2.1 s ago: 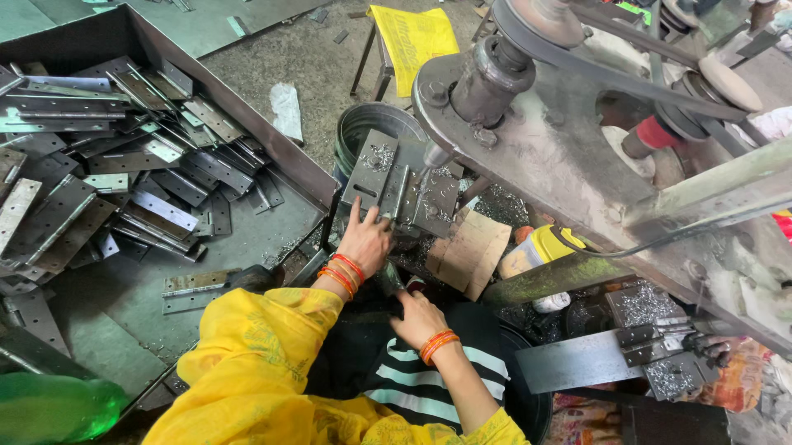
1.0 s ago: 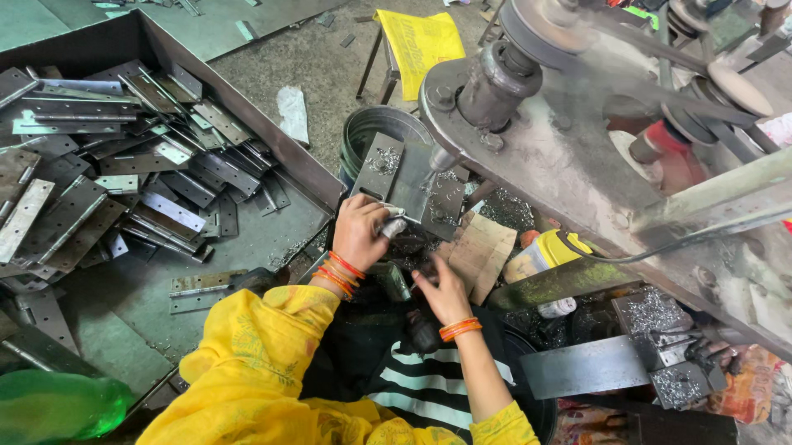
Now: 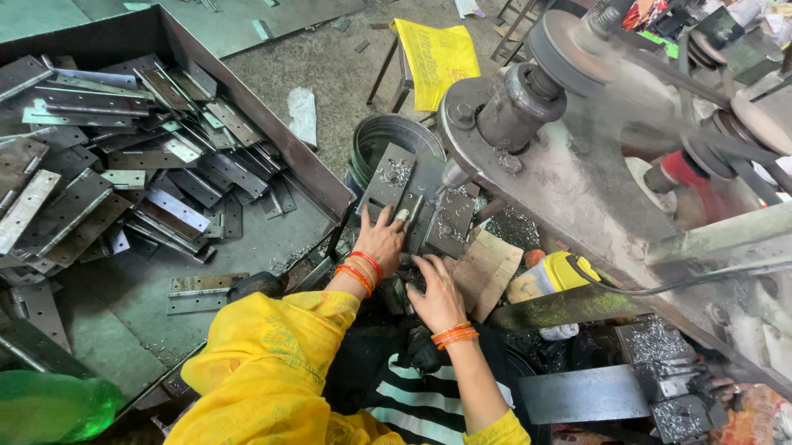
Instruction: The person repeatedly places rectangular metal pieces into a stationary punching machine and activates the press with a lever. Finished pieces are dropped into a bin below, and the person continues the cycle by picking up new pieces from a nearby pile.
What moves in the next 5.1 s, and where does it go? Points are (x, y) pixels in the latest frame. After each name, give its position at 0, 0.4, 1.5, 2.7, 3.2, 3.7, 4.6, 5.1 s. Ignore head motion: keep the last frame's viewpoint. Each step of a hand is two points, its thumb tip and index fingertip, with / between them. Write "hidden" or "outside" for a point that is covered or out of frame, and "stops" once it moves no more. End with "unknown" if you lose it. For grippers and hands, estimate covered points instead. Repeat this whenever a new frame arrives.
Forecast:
steel butt hinge: (411, 222) (411, 209) (419, 195) (421, 176) (435, 167) hidden hidden hidden
steel butt hinge with brownish leaf: (205, 293) (205, 293) (205, 293) (205, 293) (205, 293) (187, 309) (217, 246) (420, 192)
metal press lever with black grip: (411, 324) (398, 305) (400, 307) (398, 298) (402, 306) (383, 306) (394, 303) (401, 296)
left hand: (399, 255)/(399, 231) (404, 243)/(405, 220) (408, 225)/(406, 216) (416, 213)/(408, 204) (421, 208)/(420, 191) (256, 274)/(257, 260) (232, 243)/(225, 210) (389, 210)/(400, 184)
right hand: (408, 287)/(415, 259) (388, 350)/(393, 322) (397, 346)/(401, 320) (405, 327)/(411, 304) (398, 349)/(401, 322) (410, 327)/(416, 307) (406, 327)/(410, 310) (401, 327)/(407, 303)

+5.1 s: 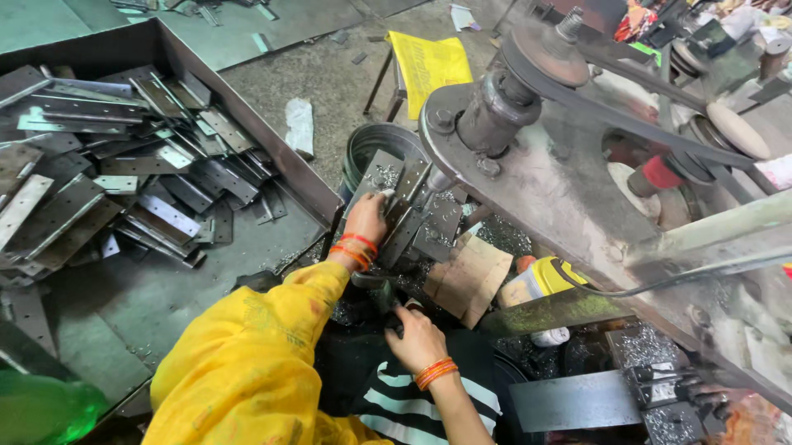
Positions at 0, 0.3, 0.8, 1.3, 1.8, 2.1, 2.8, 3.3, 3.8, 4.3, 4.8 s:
steel butt hinge with brownish leaf: (406, 198) (407, 193) (404, 188) (407, 186) (405, 184) (404, 188) (401, 196) (397, 206) (401, 193) (403, 187) (404, 181)
metal press lever with black grip: (387, 299) (386, 292) (383, 296) (385, 305) (383, 308) (380, 311) (382, 309) (384, 305) (379, 314) (383, 297) (380, 311)
left hand: (380, 216)/(391, 191) (390, 259)/(388, 236) (389, 245)/(388, 233) (390, 245)/(392, 231) (389, 248)/(392, 232) (393, 246)/(391, 234) (395, 238)/(396, 224) (403, 229)/(399, 226) (406, 220)/(404, 214) (407, 220)/(402, 209) (406, 206)/(403, 195)
right hand: (388, 331)/(396, 308) (387, 333)/(395, 312) (387, 333)/(396, 311) (384, 345)/(390, 322) (379, 352)/(385, 324) (377, 352)/(383, 326) (379, 353)/(385, 327) (391, 348)/(395, 321) (376, 357)/(381, 331) (392, 326)/(397, 304) (375, 354)/(378, 323)

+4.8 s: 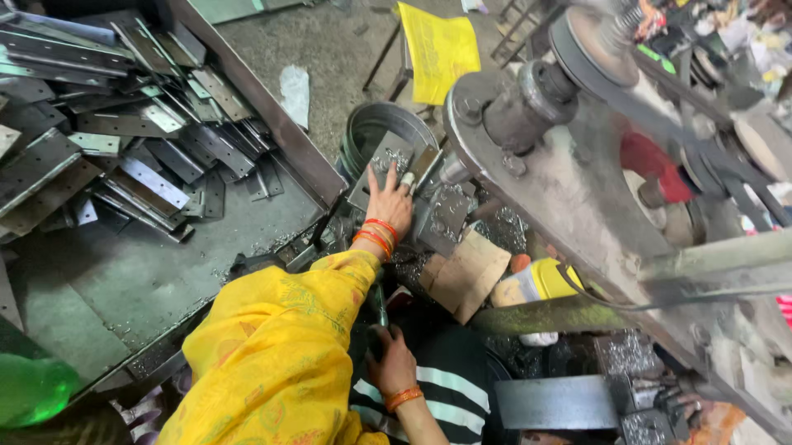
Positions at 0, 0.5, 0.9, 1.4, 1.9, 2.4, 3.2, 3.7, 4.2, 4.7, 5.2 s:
steel butt hinge with brownish leaf: (421, 173) (425, 172) (407, 207) (408, 223) (438, 239) (406, 224) (410, 203) (411, 204) (415, 196) (417, 186) (419, 188)
metal press lever with black grip: (381, 309) (384, 307) (391, 300) (387, 306) (397, 321) (397, 321) (386, 308) (389, 303) (386, 311) (387, 297) (387, 311)
left hand: (412, 197)/(408, 186) (412, 199)/(414, 181) (392, 246)/(387, 242) (393, 251)/(394, 240) (417, 224)/(418, 212) (394, 253)/(398, 225) (395, 233)/(396, 221) (393, 236)/(393, 225) (398, 227)/(395, 217) (409, 214)/(406, 209) (405, 227)/(403, 213)
right hand: (368, 350)/(373, 318) (377, 351)/(381, 324) (384, 335)/(389, 308) (380, 328)/(395, 296) (442, 258)/(446, 250) (404, 269)/(407, 238) (372, 350)/(381, 320) (384, 343)/(395, 313) (370, 354)/(377, 327) (385, 334)/(394, 307) (374, 356)/(380, 323)

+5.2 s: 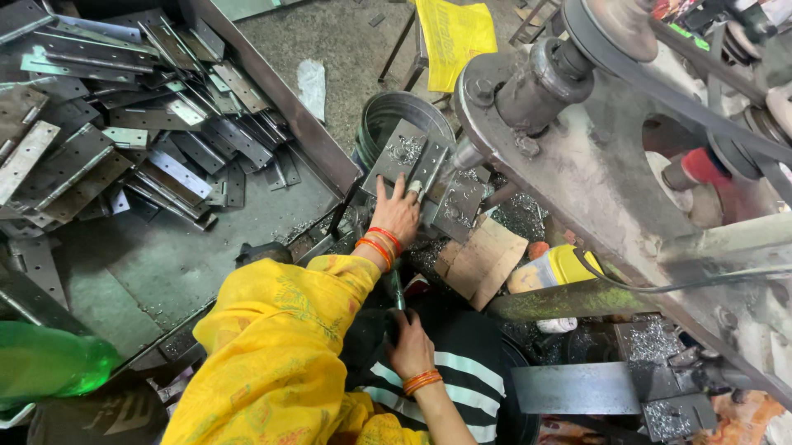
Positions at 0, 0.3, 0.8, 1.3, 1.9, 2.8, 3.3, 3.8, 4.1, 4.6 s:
steel butt hinge with brownish leaf: (429, 173) (434, 167) (438, 157) hidden hidden hidden hidden hidden hidden hidden
dark steel butt hinge: hidden hidden hidden hidden (165, 191) (202, 251) (197, 257) (216, 209) (368, 178) (421, 187)
dark steel butt hinge: hidden hidden hidden hidden (169, 182) (216, 255) (213, 260) (193, 272) stops
metal press lever with black grip: (398, 293) (399, 275) (396, 292) (379, 281) (374, 275) (385, 280) (387, 287) (398, 282) (408, 290) (410, 290)
left hand: (416, 213)/(414, 199) (422, 198)/(415, 186) (423, 194)/(422, 178) (339, 183)/(332, 169) (201, 197)/(155, 203) (196, 277)/(179, 257) (212, 260)/(205, 235) (226, 228)/(200, 206) (367, 193)/(363, 164) (393, 249)/(404, 230)
right hand: (387, 339)/(392, 307) (399, 311)/(408, 284) (387, 334)/(392, 309) (400, 310)/(407, 288) (397, 310)/(405, 291) (399, 313)/(407, 294) (399, 316)/(406, 296) (390, 316)/(400, 295) stops

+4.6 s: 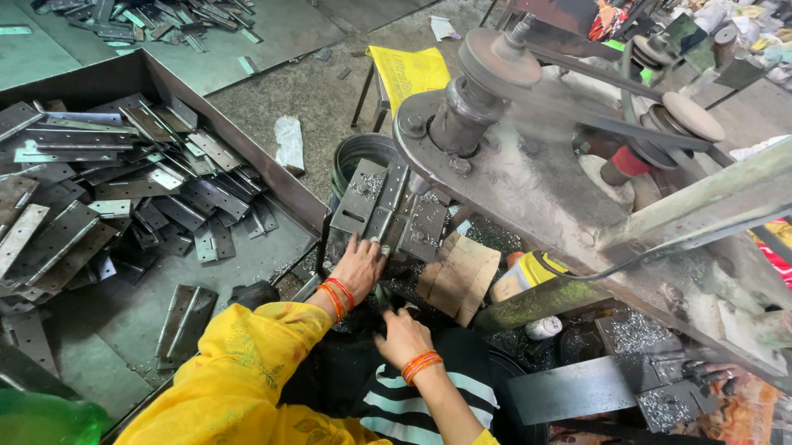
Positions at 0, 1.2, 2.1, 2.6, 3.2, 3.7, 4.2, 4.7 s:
dark steel butt hinge: (390, 210) (397, 183) (396, 194) (399, 198) (404, 184) (396, 200) (387, 235) (397, 243)
left hand: (372, 271)/(381, 252) (386, 235)/(384, 224) (395, 218)/(392, 217) (393, 233)/(390, 221) (396, 210)/(391, 201) (387, 231)/(382, 223) (368, 268)/(370, 253) (374, 235)/(375, 221)
right hand: (376, 336)/(387, 317) (382, 337)/(390, 315) (380, 340)/(385, 319) (382, 347)/(385, 323) (374, 354)/(377, 329) (382, 329)/(389, 309) (379, 331)/(387, 311) (406, 279)/(416, 260)

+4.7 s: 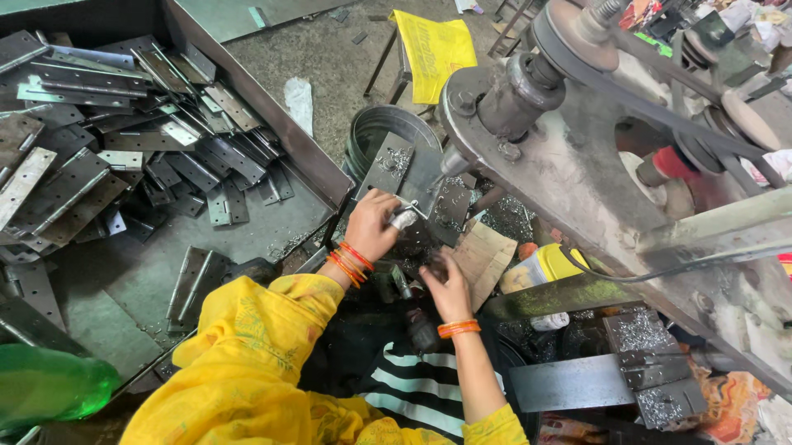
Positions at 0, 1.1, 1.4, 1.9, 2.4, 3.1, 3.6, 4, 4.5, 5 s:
dark steel butt hinge: (417, 232) (405, 204) (409, 202) (409, 194) (407, 192) (410, 190) (413, 189) (412, 184) (418, 175) (417, 173)
metal press lever with black grip: (407, 298) (394, 284) (390, 302) (395, 287) (391, 290) (393, 285) (390, 303) (393, 284) (388, 298) (394, 283)
left hand: (396, 222)/(399, 207) (392, 233)/(397, 213) (393, 230)/(400, 212) (401, 218)/(397, 212) (400, 220)/(395, 215) (400, 220)/(396, 216) (401, 220)/(399, 212) (404, 215)/(400, 210) (409, 210)/(406, 202) (410, 210)/(403, 202)
right hand: (421, 269)/(432, 250) (392, 326)/(402, 290) (379, 347)/(386, 318) (395, 319)/(402, 297) (389, 324)/(395, 303) (392, 323)/(398, 298) (380, 347)/(388, 322) (391, 318)/(397, 298) (380, 343)/(384, 319) (393, 315)/(400, 296)

